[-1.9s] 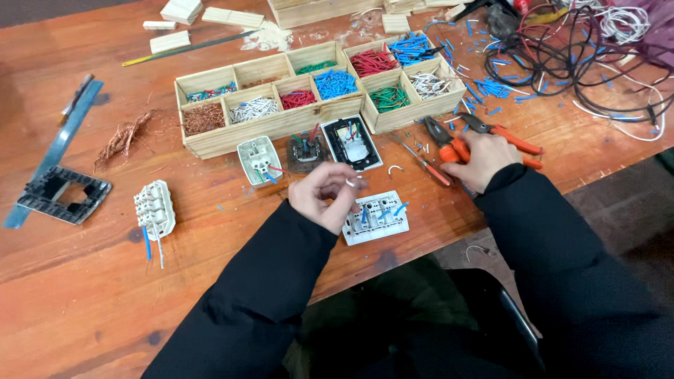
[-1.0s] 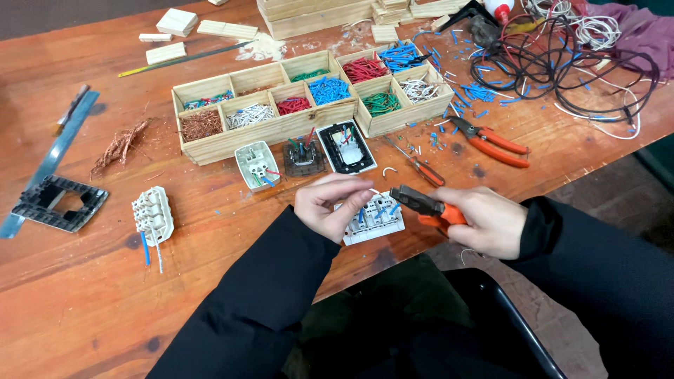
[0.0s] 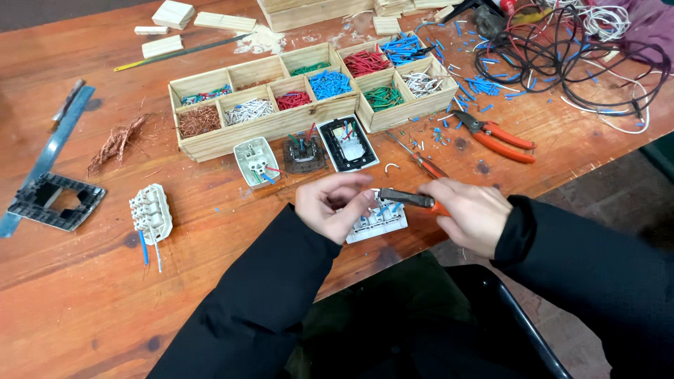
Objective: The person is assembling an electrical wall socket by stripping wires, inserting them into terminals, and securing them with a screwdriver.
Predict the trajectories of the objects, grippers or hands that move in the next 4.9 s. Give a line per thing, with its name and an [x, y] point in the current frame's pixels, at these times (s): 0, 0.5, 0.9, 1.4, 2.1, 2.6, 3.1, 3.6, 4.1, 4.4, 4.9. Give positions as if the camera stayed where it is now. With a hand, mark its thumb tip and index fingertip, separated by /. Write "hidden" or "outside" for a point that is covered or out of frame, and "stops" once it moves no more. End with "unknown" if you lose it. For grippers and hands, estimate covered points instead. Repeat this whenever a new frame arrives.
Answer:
orange and grey combination pliers: [438, 206] [450, 189] [450, 186] stops
left hand: [371, 193]/[370, 181] [370, 197]/[386, 191] [370, 193]/[372, 190] [378, 200]/[368, 180] [369, 200]/[374, 189] [372, 201]/[376, 197] [357, 184]/[354, 175] [373, 197]/[374, 201] [361, 194]/[383, 196] [370, 202]/[376, 199] [369, 199]/[355, 177]
right hand: [444, 219]/[422, 194] [450, 186]/[432, 173] [445, 181]/[430, 176] [442, 181]/[430, 178] [443, 180]/[430, 177] [442, 179]/[429, 177] [439, 181]/[424, 176] [442, 185]/[427, 182] [447, 180]/[430, 178] stops

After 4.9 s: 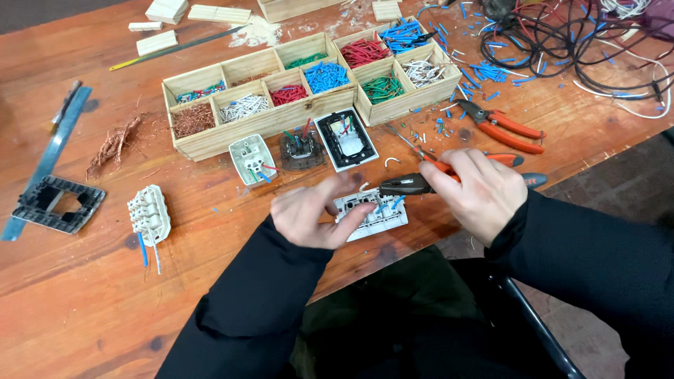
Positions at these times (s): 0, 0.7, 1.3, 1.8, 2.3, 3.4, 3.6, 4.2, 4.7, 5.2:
orange and grey combination pliers: [453, 177] [448, 189] [454, 178] [454, 177] [450, 182] [450, 179] [456, 180] [452, 199] [451, 193] [450, 189]
short white wire piece: [364, 187] [367, 201] [375, 196] [364, 196] [368, 196] [358, 184] [363, 199] [374, 204] [377, 197] [365, 189]
left hand: [364, 195]/[348, 173] [367, 199]/[360, 196] [353, 194]/[377, 196] [365, 195]/[368, 192] [369, 195]/[370, 194] [361, 193]/[364, 204] [367, 202]/[367, 214] [379, 212]/[373, 226] [368, 194]/[376, 188] [372, 197]/[367, 216]
right hand: [444, 171]/[430, 168] [440, 189]/[423, 182] [454, 174]/[430, 168] [455, 172]/[427, 164] [447, 180]/[424, 174] [436, 180]/[424, 173] [450, 174]/[429, 170] [448, 200]/[425, 189] [448, 195]/[432, 186] [443, 184]/[427, 183]

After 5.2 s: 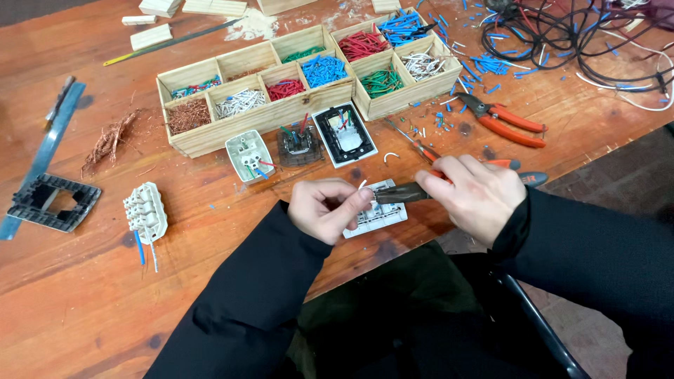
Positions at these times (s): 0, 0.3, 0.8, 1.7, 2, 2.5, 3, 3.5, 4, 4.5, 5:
short white wire piece: [363, 185] [368, 183] [375, 196] [373, 192] [370, 204] [371, 205] [363, 202] [360, 178] [366, 186] [359, 205] [368, 200]
left hand: [370, 193]/[365, 212] [380, 197]/[373, 186] [371, 199]/[370, 189] [373, 191]/[371, 190] [368, 197]/[367, 185] [369, 191]/[375, 190] [371, 193]/[370, 194] [358, 194]/[342, 171] [368, 190]/[369, 195] [351, 189]/[358, 181] [366, 200]/[368, 198]
right hand: [442, 180]/[427, 178] [448, 179]/[435, 180] [451, 167]/[432, 165] [452, 172]/[429, 167] [450, 172]/[426, 167] [452, 171]/[428, 165] [447, 175]/[425, 172] [450, 173]/[430, 168] [445, 182]/[425, 179] [448, 174]/[423, 169] [445, 172]/[422, 171]

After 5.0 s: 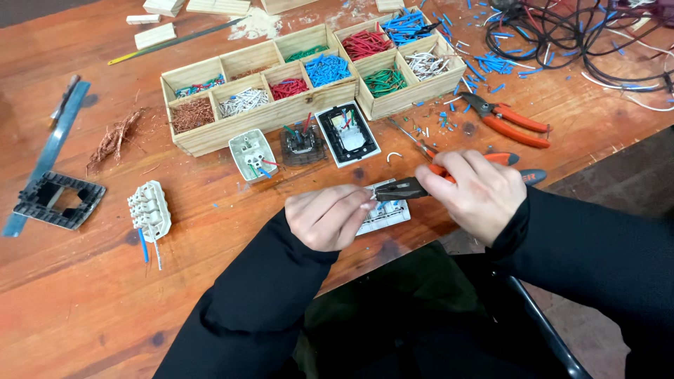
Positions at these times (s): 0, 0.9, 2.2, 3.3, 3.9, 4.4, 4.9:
orange and grey combination pliers: [450, 178] [461, 145] [455, 127] stops
short white wire piece: [372, 198] [351, 185] [365, 193] [365, 180] [359, 174] [361, 174] [365, 177]
left hand: [369, 198]/[371, 196] [360, 185]/[364, 189] [374, 184]/[375, 187] [372, 180]/[371, 188] [368, 181]/[366, 191] [365, 179]/[367, 192] [364, 175]/[364, 197]
right hand: [448, 171]/[426, 170] [454, 160]/[444, 123] [372, 191]/[382, 196] [374, 186]/[379, 190] [375, 186]/[389, 186] [377, 184]/[381, 187] [375, 182]/[382, 189]

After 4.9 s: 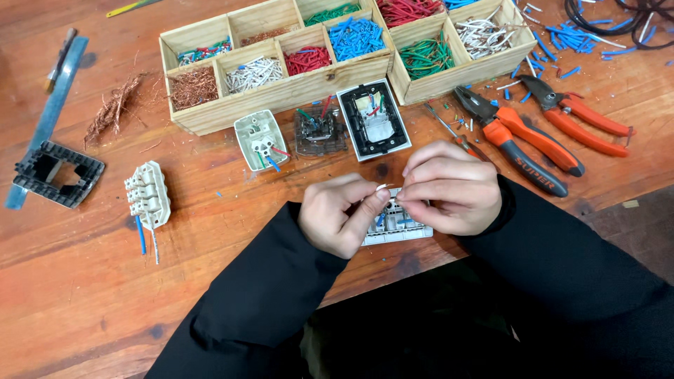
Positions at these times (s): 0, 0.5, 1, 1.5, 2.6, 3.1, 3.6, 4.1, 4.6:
left hand: [383, 184]/[380, 208] [383, 185]/[382, 202] [378, 178]/[370, 178] [378, 173]/[373, 180] [376, 174]/[377, 176] [376, 178]/[381, 185] [380, 176]/[384, 182] [377, 171]/[379, 171] [386, 178]/[386, 179]
right hand: [395, 194]/[403, 204] [395, 195]/[405, 206] [389, 177]/[387, 177] [392, 173]/[393, 178] [390, 171]/[394, 176] [387, 177]/[397, 180] [391, 171]/[398, 176] [391, 176]/[390, 170] [390, 194]/[375, 175]

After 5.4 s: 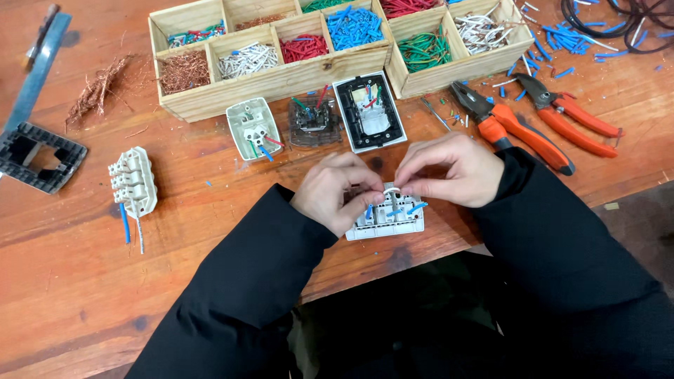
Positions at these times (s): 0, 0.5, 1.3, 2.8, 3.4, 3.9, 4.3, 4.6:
left hand: [383, 194]/[381, 188] [385, 196]/[384, 191] [385, 200]/[386, 196] [389, 196]/[385, 189] [384, 202]/[384, 191] [389, 205]/[385, 190] [368, 183]/[374, 175] [389, 256]/[392, 171]
right hand: [399, 190]/[396, 188] [400, 192]/[396, 192] [401, 195]/[396, 195] [403, 193]/[397, 197] [403, 199]/[395, 204] [402, 200]/[400, 204] [423, 188]/[419, 181] [501, 167]/[504, 163]

